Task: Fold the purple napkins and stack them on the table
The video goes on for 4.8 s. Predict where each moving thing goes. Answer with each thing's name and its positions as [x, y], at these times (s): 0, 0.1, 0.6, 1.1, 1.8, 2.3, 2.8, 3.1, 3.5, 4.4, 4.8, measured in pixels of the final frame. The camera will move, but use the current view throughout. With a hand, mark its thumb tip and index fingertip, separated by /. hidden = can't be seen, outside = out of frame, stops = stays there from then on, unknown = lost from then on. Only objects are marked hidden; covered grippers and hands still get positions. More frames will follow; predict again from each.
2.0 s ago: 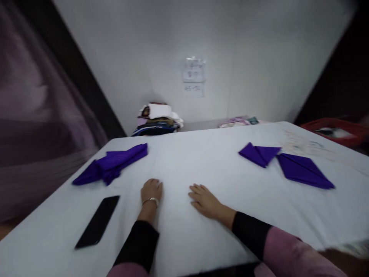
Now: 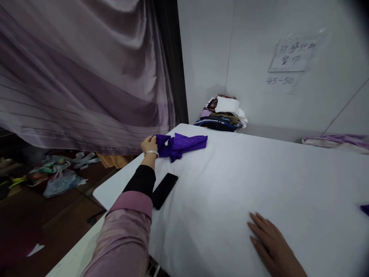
purple napkin: [163, 144] [161, 141] [220, 224] [278, 242] [287, 244] [311, 260] [286, 223] [293, 234] [310, 240] [306, 238] [301, 268]
left hand: [155, 136]/[156, 137] [153, 129]/[155, 131] [244, 155]/[228, 163] [287, 200]/[279, 192] outside outside unknown
right hand: [253, 241]/[246, 224] [253, 240]/[246, 223] [256, 266]/[254, 218] [305, 247]/[292, 237] [338, 256]/[323, 230] outside/[354, 266] outside outside outside/[318, 271] [329, 274]/[321, 273] outside

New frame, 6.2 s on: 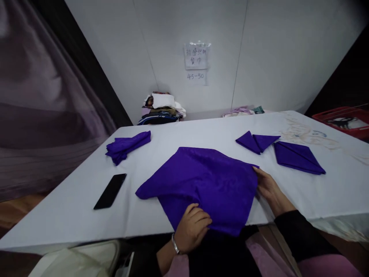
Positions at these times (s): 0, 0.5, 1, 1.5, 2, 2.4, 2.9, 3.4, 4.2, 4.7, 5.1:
purple napkin: [205, 185] [181, 145] [214, 147] [205, 177] [206, 180] [202, 183] [202, 196] [200, 173] stops
left hand: [208, 226]/[214, 224] [151, 128]/[154, 126] [157, 156]/[162, 152] [163, 194]/[159, 184] [169, 180]/[160, 171] [165, 209]/[164, 193] unknown
right hand: [251, 169]/[250, 167] [237, 114]/[237, 113] unknown

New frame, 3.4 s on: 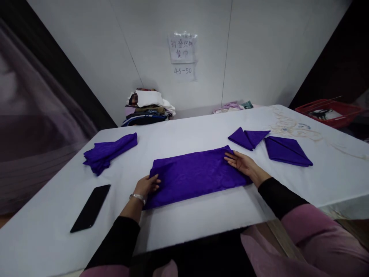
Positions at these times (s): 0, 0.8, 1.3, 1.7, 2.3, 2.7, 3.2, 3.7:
purple napkin: [193, 176] [195, 176] [191, 177] [192, 176] [203, 175] stops
left hand: [158, 175]/[157, 178] [156, 165]/[153, 168] [154, 162]/[152, 167] [155, 162]/[152, 166] [159, 169]/[160, 170] [156, 164]/[156, 166] [159, 165]/[156, 166] [162, 165]/[158, 166]

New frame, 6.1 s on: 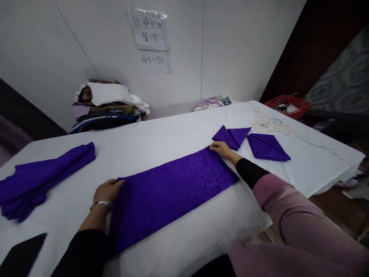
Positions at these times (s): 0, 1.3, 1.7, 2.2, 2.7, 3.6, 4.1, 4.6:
purple napkin: [173, 192] [174, 191] [180, 194] stops
left hand: [124, 180]/[122, 184] [124, 178]/[118, 178] [158, 192]/[149, 180] [159, 190]/[150, 179] [162, 191]/[152, 180] [181, 203]/[167, 188] [131, 205]/[115, 198] [145, 182]/[131, 177]
right hand: [210, 148]/[210, 149] [211, 146]/[209, 144] [182, 198]/[175, 178] [232, 175]/[230, 162] [200, 202]/[194, 183] [206, 197]/[201, 180] [206, 197]/[200, 180] [199, 195]/[194, 175]

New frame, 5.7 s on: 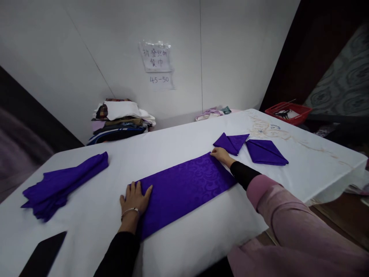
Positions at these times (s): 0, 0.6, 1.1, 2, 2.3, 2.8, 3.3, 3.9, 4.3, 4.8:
right hand: [211, 154]/[212, 154] [211, 152]/[212, 154] [202, 158]/[202, 152] [184, 209]/[178, 188] [218, 174]/[217, 162] [186, 222]/[183, 196] [188, 219]/[184, 196] [188, 220]/[183, 197] [220, 190]/[217, 175] [174, 208]/[173, 185]

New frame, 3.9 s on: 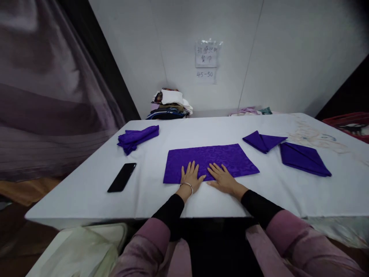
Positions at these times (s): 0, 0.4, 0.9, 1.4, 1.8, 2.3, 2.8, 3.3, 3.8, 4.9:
left hand: [205, 174]/[198, 163] [204, 174]/[198, 164] [203, 174]/[197, 164] [203, 174]/[197, 164] [203, 165]/[196, 159] [189, 154]/[182, 149] unknown
right hand: [207, 183]/[207, 168] [239, 174]/[240, 163] [200, 169]/[201, 156] [219, 147]/[222, 142] [215, 160]/[215, 151] [226, 158]/[226, 149] [211, 175]/[209, 162] [233, 174]/[233, 161] [253, 162]/[254, 155] [239, 143]/[239, 145]

